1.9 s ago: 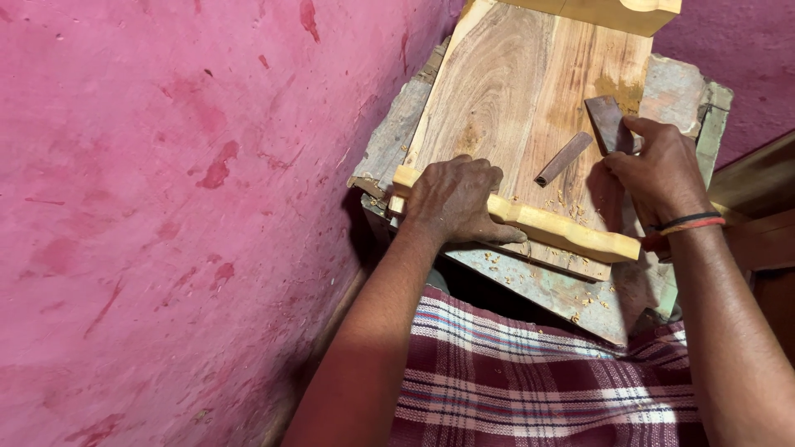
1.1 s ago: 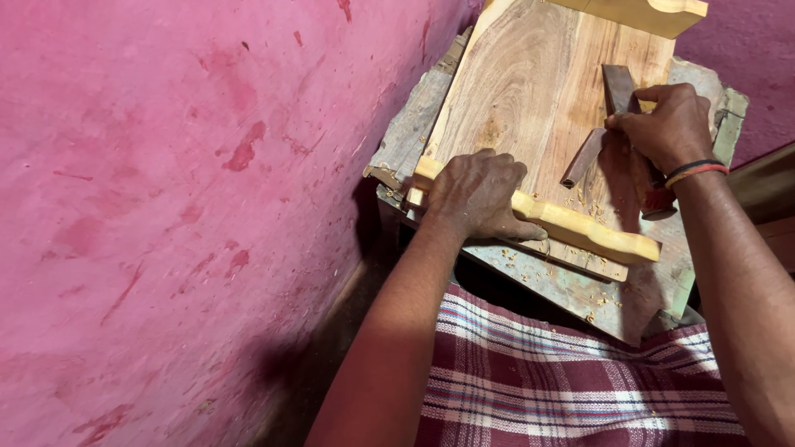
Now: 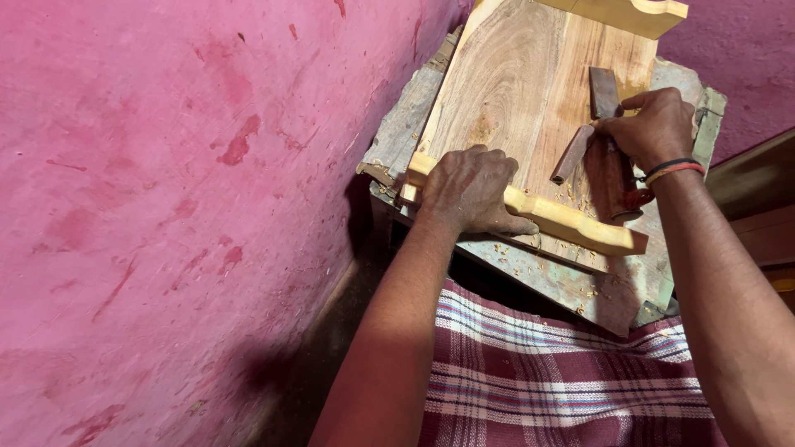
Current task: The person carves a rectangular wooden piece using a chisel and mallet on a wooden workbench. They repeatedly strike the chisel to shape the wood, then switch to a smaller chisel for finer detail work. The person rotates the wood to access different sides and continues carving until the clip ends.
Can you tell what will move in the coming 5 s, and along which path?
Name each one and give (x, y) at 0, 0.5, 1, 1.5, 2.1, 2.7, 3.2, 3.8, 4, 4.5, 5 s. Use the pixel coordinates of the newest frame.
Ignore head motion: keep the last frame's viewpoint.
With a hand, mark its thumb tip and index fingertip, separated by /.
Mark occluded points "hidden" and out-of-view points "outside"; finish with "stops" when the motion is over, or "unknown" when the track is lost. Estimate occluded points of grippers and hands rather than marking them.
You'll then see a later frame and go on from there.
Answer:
wide chisel with wooden handle: (612, 140) (602, 139) (596, 139) (594, 139) (602, 138) stops
folded brown sandpaper: (573, 154) (573, 154) (573, 154) (573, 154) (573, 154) (580, 142) (589, 205) (583, 230) (573, 220) (548, 217) (575, 230)
right hand: (599, 126)/(627, 113) (590, 122)/(623, 111) (587, 123)/(614, 112) (583, 124)/(616, 111) (594, 121)/(618, 108) (578, 134)/(595, 125) (590, 211)/(581, 202) (586, 237)/(582, 223) (576, 221)/(574, 211) (559, 220)/(556, 209) (573, 230)/(574, 220)

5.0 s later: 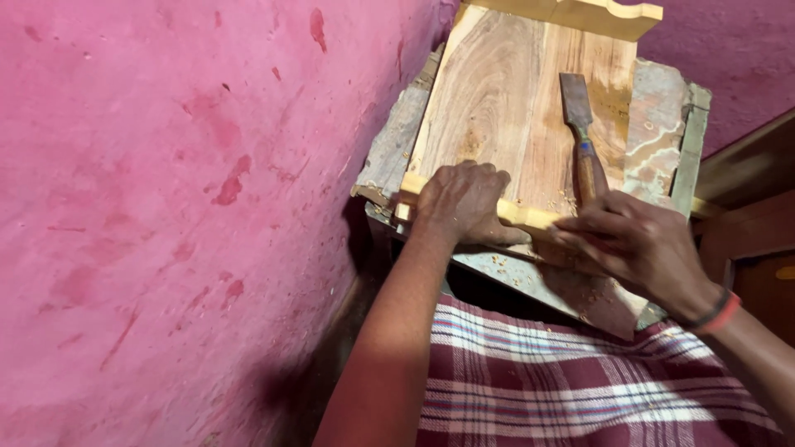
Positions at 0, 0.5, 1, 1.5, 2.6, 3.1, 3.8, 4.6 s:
folded brown sandpaper: (570, 233) (574, 229) (551, 219) (548, 222) (561, 224) (549, 223) (581, 232) (594, 242)
right hand: (568, 234)/(568, 224) (570, 237)/(567, 223) (554, 221)/(551, 209) (554, 227)/(553, 213) (562, 229)/(562, 215) (550, 224)/(553, 214) (578, 237)/(579, 224) (588, 246)/(587, 230)

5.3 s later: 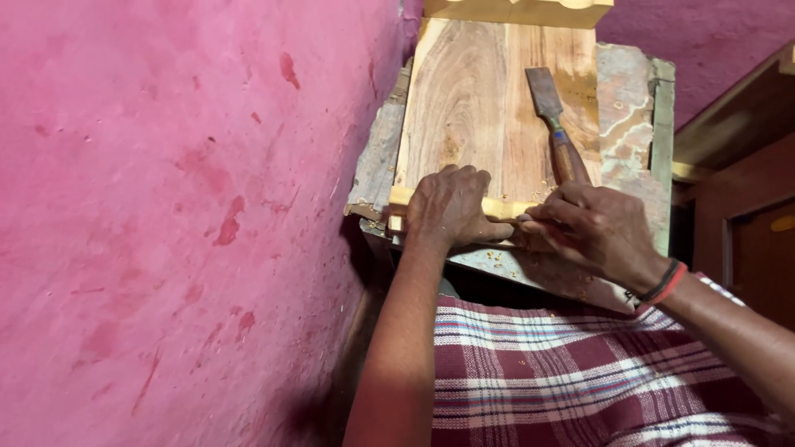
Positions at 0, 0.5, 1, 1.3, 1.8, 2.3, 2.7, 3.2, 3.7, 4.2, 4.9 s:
folded brown sandpaper: (538, 222) (555, 226) (563, 227) (546, 224) (560, 222) (557, 222) (557, 220) (561, 219) (543, 220) (527, 216) (543, 215)
right hand: (542, 231)/(544, 218) (550, 227)/(553, 216) (551, 230)/(552, 219) (539, 223)/(542, 213) (554, 224)/(554, 217) (548, 228)/(548, 217) (553, 225)/(553, 213) (556, 227)/(555, 216) (542, 224)/(541, 216) (526, 214)/(530, 208) (540, 225)/(541, 212)

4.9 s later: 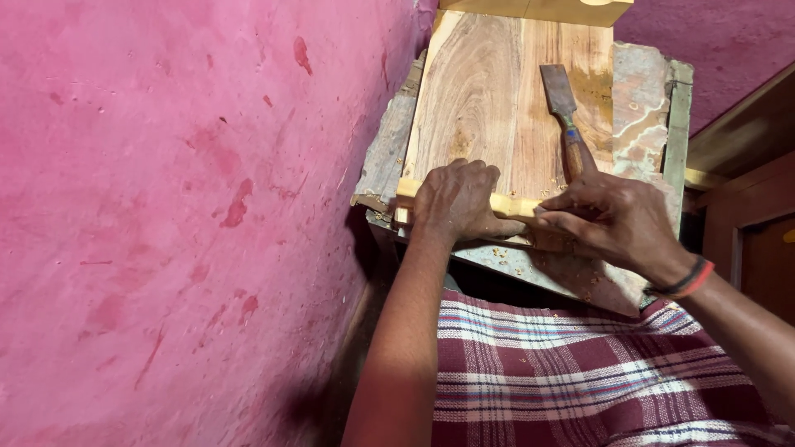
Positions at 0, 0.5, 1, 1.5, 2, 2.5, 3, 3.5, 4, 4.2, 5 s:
folded brown sandpaper: (554, 214) (545, 216) (533, 213) (535, 213) (550, 216) (567, 222) (569, 221) (566, 221) (546, 216) (528, 208) (666, 195)
left hand: (520, 236)/(484, 187) (521, 239)/(483, 191) (518, 233)/(484, 188) (516, 234)/(480, 189) (524, 235)/(488, 184) (525, 235)/(485, 187) (523, 233)/(485, 185) (525, 236)/(485, 189) (518, 236)/(483, 191) (514, 231)/(488, 188) (535, 226)/(493, 185)
right hand: (551, 223)/(552, 210) (543, 215)/(546, 209) (533, 213)/(539, 206) (536, 218)/(542, 208) (546, 220)/(549, 206) (559, 225)/(563, 212) (560, 227)/(561, 212) (560, 224)/(566, 213) (543, 218)/(549, 210) (522, 209)/(525, 203) (684, 176)/(669, 182)

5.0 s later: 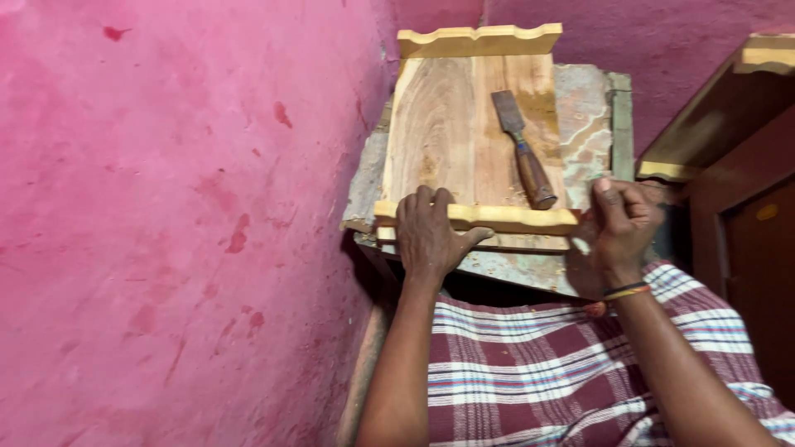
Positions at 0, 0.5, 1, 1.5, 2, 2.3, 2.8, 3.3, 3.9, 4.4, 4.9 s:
folded brown sandpaper: (595, 199) (586, 202) (578, 205) (553, 205) (539, 216) (535, 216) (532, 216) (521, 203) (494, 185) (450, 216) (475, 233)
left hand: (488, 236)/(449, 205) (477, 321)/(416, 278) (476, 376)/(424, 298) (535, 216)/(519, 192) (535, 191)/(523, 195) (537, 195)/(523, 207) (538, 193)/(524, 205) (509, 173)/(504, 189) (493, 166)/(496, 166) (465, 207)/(459, 204) (492, 231)/(481, 224)
right hand: (606, 181)/(596, 187) (600, 189)/(577, 195) (590, 188)/(571, 195) (563, 195)/(554, 194) (543, 200)/(543, 186) (538, 203)/(541, 186) (536, 205)/(537, 190) (541, 202)/(538, 189) (546, 203)/(540, 189) (549, 198)/(540, 187) (550, 197)/(537, 190)

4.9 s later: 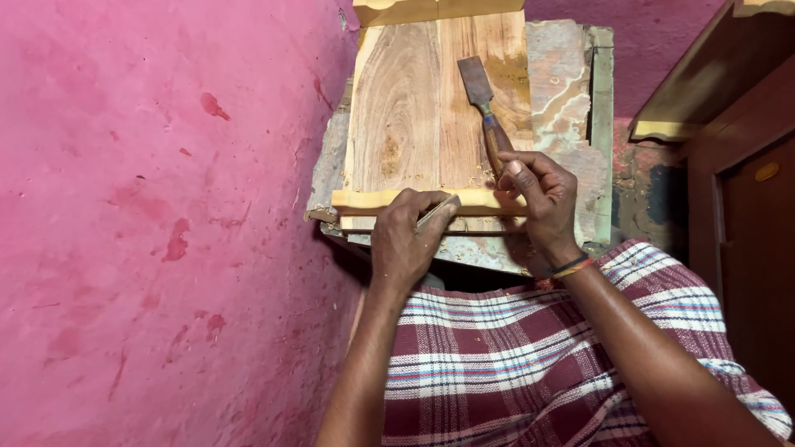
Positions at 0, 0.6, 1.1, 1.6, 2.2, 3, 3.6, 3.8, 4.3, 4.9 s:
folded brown sandpaper: (436, 212) (437, 197) (428, 204) (443, 206) (429, 206) (449, 202) (433, 203) (461, 203) (458, 202) (422, 202)
left hand: (452, 209)/(443, 201) (460, 207)/(445, 197) (448, 211)/(436, 203) (464, 218)/(445, 208) (457, 213)/(440, 207) (470, 205)/(456, 204) (453, 209)/(439, 208) (479, 209)/(465, 205) (478, 207)/(464, 205) (445, 206)/(433, 206)

